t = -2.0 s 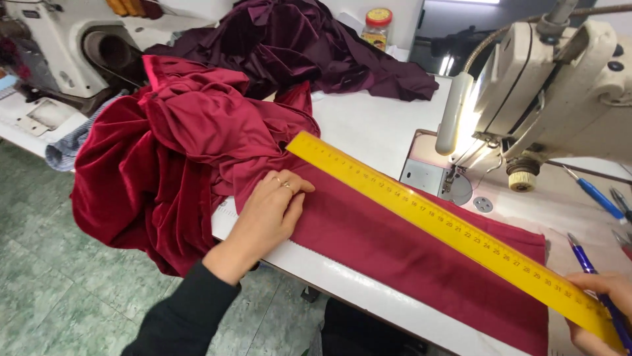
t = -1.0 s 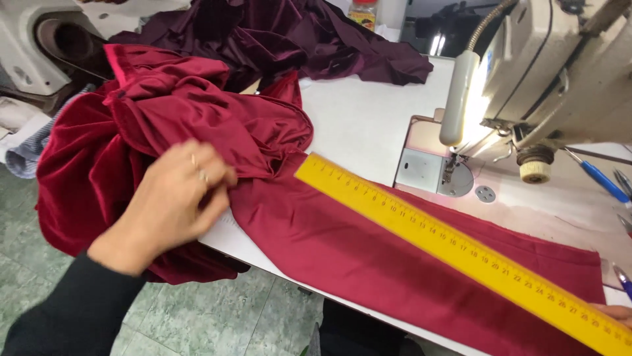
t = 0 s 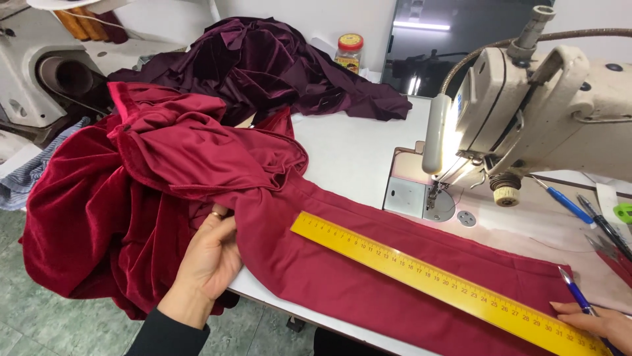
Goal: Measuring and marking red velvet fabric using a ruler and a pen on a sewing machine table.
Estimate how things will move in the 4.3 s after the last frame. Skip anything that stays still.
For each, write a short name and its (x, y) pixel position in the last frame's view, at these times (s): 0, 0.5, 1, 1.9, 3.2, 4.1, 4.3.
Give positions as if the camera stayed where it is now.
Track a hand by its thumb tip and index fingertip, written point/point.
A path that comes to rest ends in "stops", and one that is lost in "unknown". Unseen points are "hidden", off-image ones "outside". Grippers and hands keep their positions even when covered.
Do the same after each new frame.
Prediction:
yellow ruler: (464, 295) (465, 303) (465, 313) (476, 302) (469, 287) (499, 305) (471, 290)
dark blue pen: (585, 307) (594, 314) (605, 321) outside (631, 343) stops
red velvet garment: (237, 193) (234, 205) (233, 200) (257, 203) stops
left hand: (244, 216)/(233, 203) (234, 261)/(227, 248) (279, 235)/(290, 200) (296, 246)/(303, 204) stops

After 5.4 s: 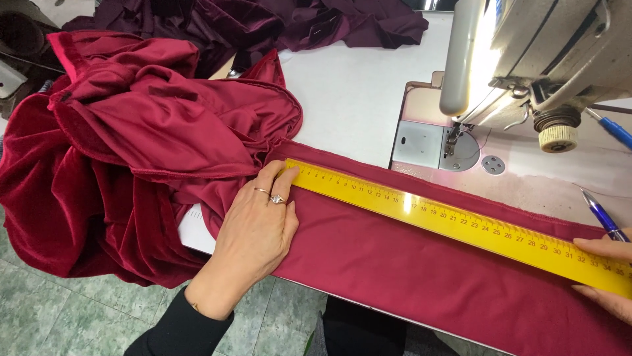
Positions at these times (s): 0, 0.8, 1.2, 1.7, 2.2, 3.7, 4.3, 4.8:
yellow ruler: (474, 229) (480, 234) (495, 238) (474, 230) (472, 233) (478, 234) (491, 246) (469, 237)
dark blue pen: (607, 222) (613, 231) outside outside outside outside outside outside
left hand: (292, 205)/(295, 169) (292, 204)/(299, 168) (287, 205)/(297, 166) (279, 200)/(294, 163) (279, 197)/(295, 164) (282, 196)/(297, 162) (289, 203)/(301, 167) (334, 252)/(342, 226)
right hand: (576, 287)/(573, 249) (603, 294)/(586, 245) (631, 310)/(623, 256) outside outside outside outside/(628, 289) (630, 313)/(613, 276)

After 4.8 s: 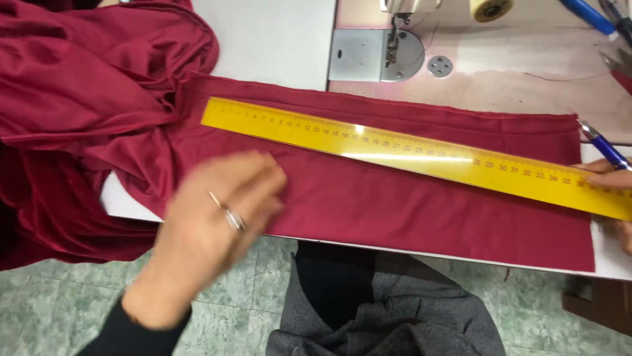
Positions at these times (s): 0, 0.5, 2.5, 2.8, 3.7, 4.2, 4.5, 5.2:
yellow ruler: (434, 159) (431, 160) (416, 150) (414, 149) (417, 153) (417, 147) (416, 148) (411, 145)
dark blue pen: (610, 153) (627, 175) hidden hidden hidden outside outside outside
left hand: (278, 200)/(276, 169) (324, 254)/(345, 237) (228, 136)/(207, 104) (226, 136)/(201, 103) (228, 137)/(216, 107) (217, 131)/(214, 104) (216, 133)/(217, 106) (214, 138)/(215, 111)
right hand: (585, 206)/(571, 173) (593, 220)/(578, 181) unknown

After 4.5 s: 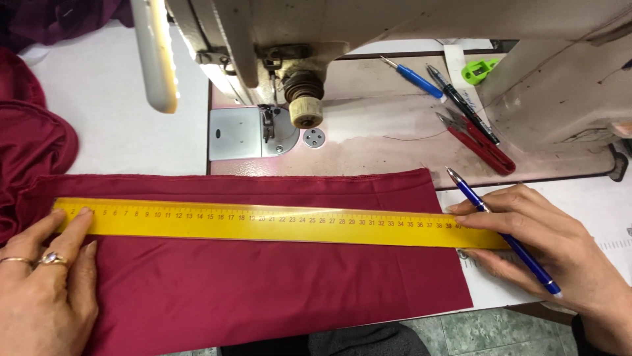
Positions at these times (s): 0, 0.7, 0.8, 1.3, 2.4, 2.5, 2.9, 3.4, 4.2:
yellow ruler: (311, 225) (306, 223) (306, 223) (306, 224) (294, 224) (291, 224) (280, 222) (295, 223) (307, 224)
dark blue pen: (504, 232) (506, 230) (506, 229) (508, 230) (105, 172) (84, 170) (62, 172) (91, 172) (138, 162)
left hand: (89, 241)/(85, 211) (88, 245)/(85, 215) (87, 246)/(86, 215) (106, 238)/(88, 212) (185, 223)/(100, 210) (185, 222)/(102, 209) (188, 223)/(106, 209) (184, 223)/(105, 207) (185, 223)/(100, 209)
right hand: (469, 256)/(458, 217) (472, 251)/(463, 212) (472, 251)/(463, 211) (474, 251)/(465, 215) (68, 194)/(82, 197) (53, 191)/(61, 190) (27, 192)/(44, 196) (56, 189)/(81, 196) (105, 177)/(133, 189)

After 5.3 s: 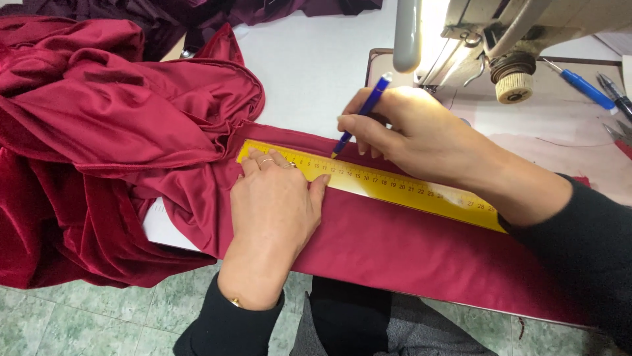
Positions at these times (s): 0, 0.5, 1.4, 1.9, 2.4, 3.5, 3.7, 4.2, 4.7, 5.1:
yellow ruler: (444, 202) (453, 205) (456, 207) (446, 204) (441, 203) (444, 206) (444, 206) (445, 206) (452, 204) (452, 203)
dark blue pen: (361, 115) (463, 133) (511, 146) (465, 144) (536, 144) (598, 165) (606, 167) (616, 172) outside outside
left hand: (325, 178)/(269, 151) (321, 180)/(266, 151) (436, 245)/(408, 188) (467, 277)/(452, 200) (468, 276)/(452, 199) (468, 271)/(457, 199) (467, 271)/(460, 198) (468, 270)/(461, 198) (411, 218)/(401, 183) (399, 206)/(403, 176)
right hand: (340, 121)/(346, 137) (433, 141)/(439, 170) (499, 149)/(478, 152) (449, 147)/(440, 159) (510, 143)/(507, 163) (572, 166)/(561, 179) (580, 165)/(569, 181) (594, 171)/(573, 177) outside outside

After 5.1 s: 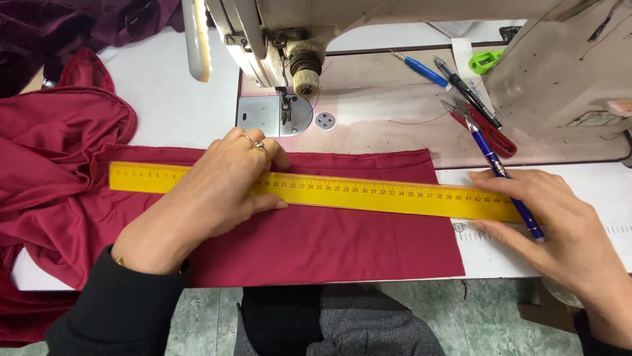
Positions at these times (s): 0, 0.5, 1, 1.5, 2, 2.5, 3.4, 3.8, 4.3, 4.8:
yellow ruler: (324, 192) (311, 264) (284, 267) (260, 228) (259, 235) (283, 249) (409, 265) (492, 258) (497, 236) (498, 199)
dark blue pen: (505, 180) (511, 213) (493, 191) (518, 135) (508, 136) (479, 177) (503, 242) (591, 233) (570, 215) (591, 181)
left hand: (282, 204)/(279, 174) (300, 265)/(277, 248) (320, 275)/(338, 229) (298, 241)/(304, 193) (297, 248)/(303, 201) (320, 265)/(326, 212) (390, 293)/(384, 234) (400, 286)/(395, 226) (423, 263)/(417, 220) (357, 233)/(348, 201)
right hand: (479, 229)/(480, 184) (481, 245)/(481, 221) (466, 218)/(465, 196) (503, 136)/(484, 114) (485, 138)/(475, 123) (456, 201)/(441, 183) (481, 285)/(468, 233) (562, 284)/(540, 226) (545, 262)/(532, 221) (566, 231)/(557, 182)

